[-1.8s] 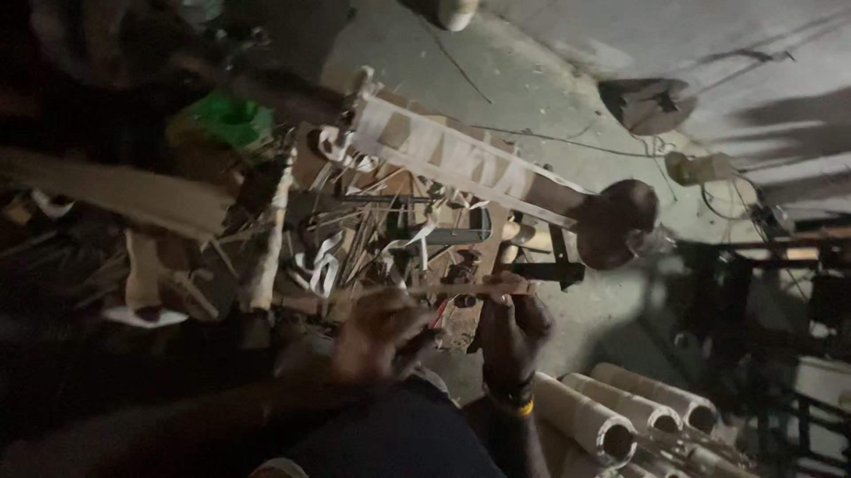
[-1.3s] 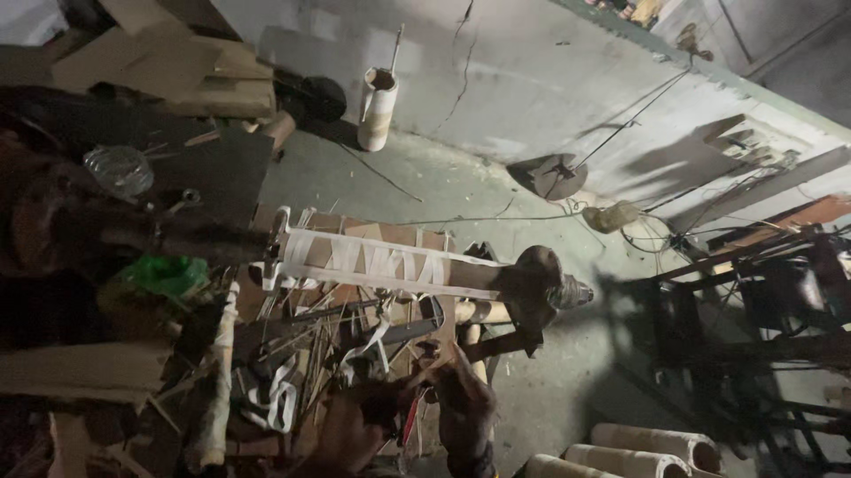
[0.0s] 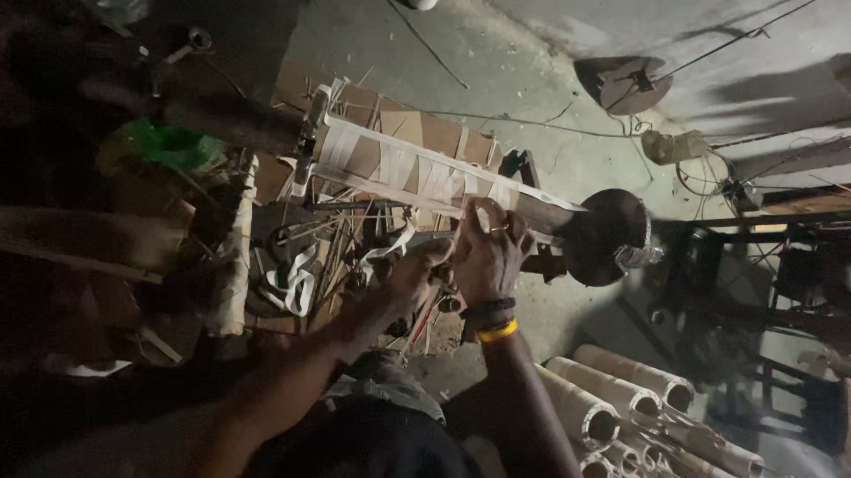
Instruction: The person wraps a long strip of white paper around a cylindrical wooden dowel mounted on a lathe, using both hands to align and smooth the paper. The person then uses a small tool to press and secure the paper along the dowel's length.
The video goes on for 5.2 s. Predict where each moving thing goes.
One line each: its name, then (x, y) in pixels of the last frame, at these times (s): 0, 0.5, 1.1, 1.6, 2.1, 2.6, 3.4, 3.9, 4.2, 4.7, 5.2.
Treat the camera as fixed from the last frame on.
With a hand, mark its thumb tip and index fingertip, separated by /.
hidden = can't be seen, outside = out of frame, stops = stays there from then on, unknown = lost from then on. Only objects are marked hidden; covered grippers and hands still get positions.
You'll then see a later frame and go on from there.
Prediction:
thin brown cardboard strip: (459, 239) (465, 235) (469, 141) (499, 138) (543, 210) (520, 254) (511, 248) (514, 238) (515, 145) (469, 206) (418, 273)
left hand: (444, 250)/(458, 253) (445, 247)/(450, 253) (424, 217)/(418, 197) (398, 215)/(388, 202) (365, 216)/(354, 209) (364, 214)/(351, 211) (383, 194)/(368, 196) (374, 205)/(358, 211) (379, 212)/(361, 218) (382, 233)/(361, 234) (372, 287)/(370, 277)
right hand: (466, 233)/(465, 202) (466, 235)/(471, 210) (479, 236)/(473, 221) (480, 228)/(473, 228) (477, 228)/(471, 225) (474, 242)/(474, 230) (469, 256)/(470, 228) (466, 241)/(465, 216) (463, 231)/(472, 222) (419, 317)/(426, 314) (391, 304)/(399, 298)

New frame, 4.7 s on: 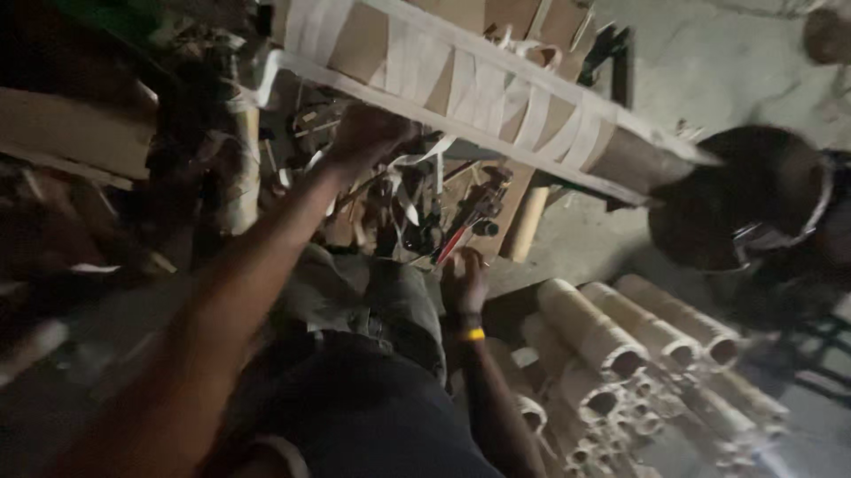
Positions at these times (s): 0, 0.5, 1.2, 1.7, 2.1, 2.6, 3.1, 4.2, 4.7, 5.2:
thin brown cardboard strip: (532, 123) (446, 212) (596, 267) (552, 311) (576, 333) (479, 233) (377, 216) (171, 189) (195, 193) (226, 200)
large black-handled scissors: (425, 219) (425, 219) (482, 291) (482, 304) (485, 280) (453, 273) (449, 214) hidden hidden hidden
left hand: (413, 139)/(386, 139) (384, 225)/(382, 212) (496, 266)/(482, 259) (484, 294)/(479, 326) (496, 300)/(494, 343) (436, 242)/(418, 245) (371, 230)/(380, 210) (167, 224)/(176, 218) (142, 196)/(157, 190) (206, 220)/(218, 206)
right hand: (447, 249)/(454, 246) (417, 225)/(429, 218) (481, 389)/(456, 340) (474, 414)/(438, 342) (457, 362)/(452, 330) (457, 312)/(444, 300) (450, 230)/(444, 224) (185, 43)/outside (229, 27)/outside (244, 193)/(244, 184)

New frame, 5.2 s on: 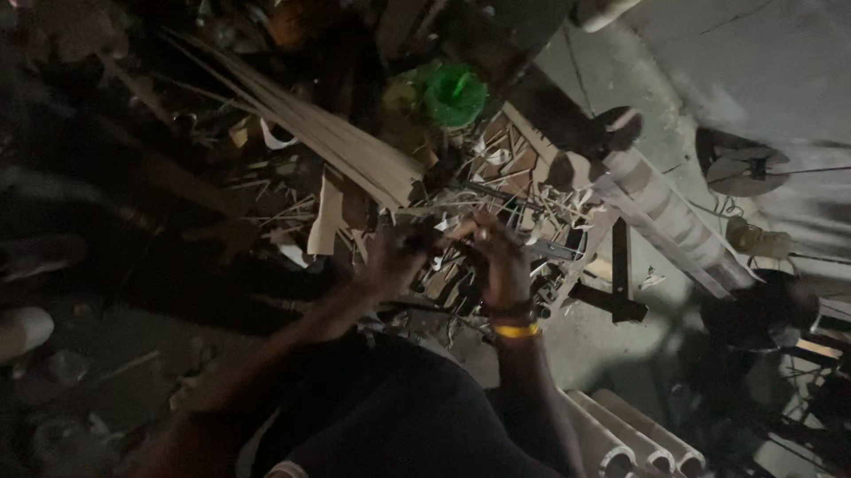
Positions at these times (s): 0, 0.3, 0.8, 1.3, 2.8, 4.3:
thin brown cardboard strip: (456, 232) (511, 257) (573, 319) (565, 356) (527, 329) (613, 390)
left hand: (425, 243)/(435, 235) (470, 266)/(489, 263) (532, 315)/(544, 315) (537, 349)/(543, 345) (502, 313)/(503, 312) (606, 390)/(614, 387)
right hand: (484, 231)/(483, 225) (532, 263)/(533, 246) (579, 332)/(591, 333) (608, 377)/(603, 368) (556, 332)/(546, 331) (617, 404)/(615, 381)

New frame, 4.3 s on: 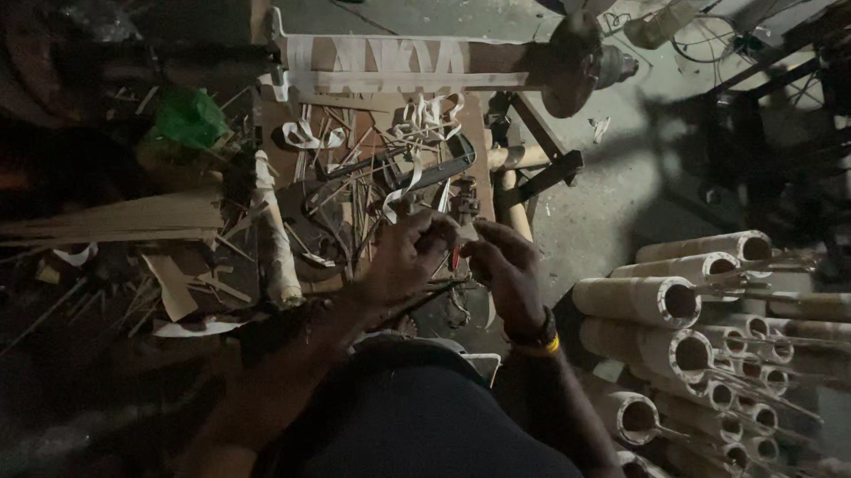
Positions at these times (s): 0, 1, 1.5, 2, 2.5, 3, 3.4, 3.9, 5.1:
thin brown cardboard strip: (464, 232) (477, 267) (477, 260) (462, 265) (369, 288) (350, 322) (353, 348) (350, 426) outside
bent metal rod partly wrapped in white tape: (492, 358) (492, 358) (492, 358) (492, 358) (481, 373) (490, 381) (489, 376) (435, 410) outside
left hand: (448, 237)/(454, 229) (467, 273)/(470, 271) (457, 258)/(469, 258) (444, 258)/(453, 259) (340, 257)/(335, 257) (318, 288)/(317, 288) (324, 304)/(324, 304) (334, 371)/(343, 362) outside
right hand: (481, 241)/(473, 225) (485, 262)/(468, 278) (477, 264)/(461, 262) (463, 266)/(447, 265) (498, 377)/(495, 369) (509, 387)/(494, 397) (505, 385)/(496, 381) (462, 419)/(452, 416) outside

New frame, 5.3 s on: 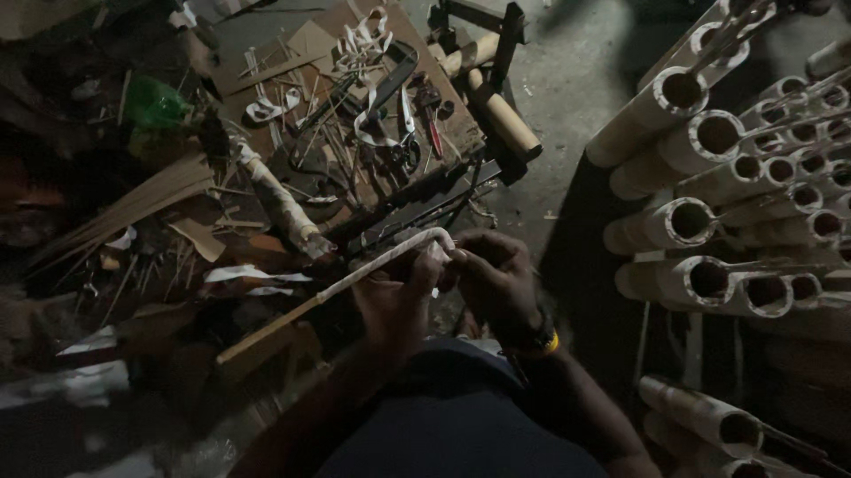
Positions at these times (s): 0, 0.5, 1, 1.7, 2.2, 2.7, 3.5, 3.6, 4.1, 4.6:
bent metal rod partly wrapped in white tape: (425, 236) (427, 240) (431, 245) (411, 264) (451, 208) (447, 193) (431, 229) (423, 233) (407, 207) (403, 212)
strip of white cloth tape: (439, 256) (447, 252) (449, 256) (467, 235) (595, 280) (386, 240) (427, 282) (415, 268) (475, 198) (492, 200)
left hand: (432, 252)/(435, 246) (436, 256)/(438, 258) (439, 256)/(442, 252) (475, 210)/(492, 215) (522, 366)/(570, 346) (275, 318)/(257, 308) (436, 245)/(415, 263) (427, 249)/(409, 263) (473, 224)/(502, 198) (515, 214)/(538, 187)
right hand: (459, 251)/(447, 245) (464, 265)/(447, 257) (465, 268)/(448, 262) (450, 279)/(441, 290) (478, 232)/(462, 226) (483, 221)/(469, 228) (467, 252)/(452, 251) (465, 254)/(450, 251) (463, 227)/(450, 234) (475, 217)/(447, 219)

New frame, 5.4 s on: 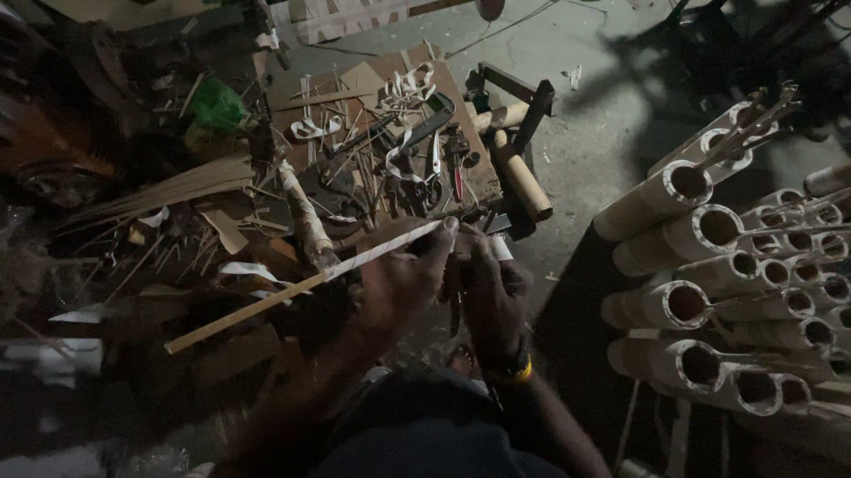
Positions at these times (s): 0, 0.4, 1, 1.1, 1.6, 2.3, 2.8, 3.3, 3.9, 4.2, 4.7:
bent metal rod partly wrapped in white tape: (431, 228) (418, 220) (419, 218) (420, 215) (423, 162) (415, 171) (387, 179) (389, 183) (386, 178) (392, 179) (408, 173)
strip of white cloth tape: (499, 248) (486, 310) (459, 336) (472, 346) (411, 253) (427, 238) (407, 242) (409, 251) (420, 276) (479, 230) (489, 247)
left hand: (448, 223)/(449, 229) (437, 215)/(437, 232) (453, 246)/(438, 232) (448, 238)/(435, 230) (451, 197)/(442, 197) (440, 215)/(424, 236) (417, 218)/(397, 244) (418, 234)/(409, 256) (450, 248)/(457, 240) (496, 250)/(517, 233) (420, 223)/(441, 213)
right hand: (485, 244)/(460, 242) (452, 318)/(454, 279) (416, 354)/(420, 319) (394, 375)/(389, 340) (466, 286)/(473, 254) (461, 257)/(445, 260) (441, 267)/(429, 262) (438, 270)/(433, 283) (442, 268)/(430, 273) (464, 254)/(451, 248) (495, 244)/(452, 240)

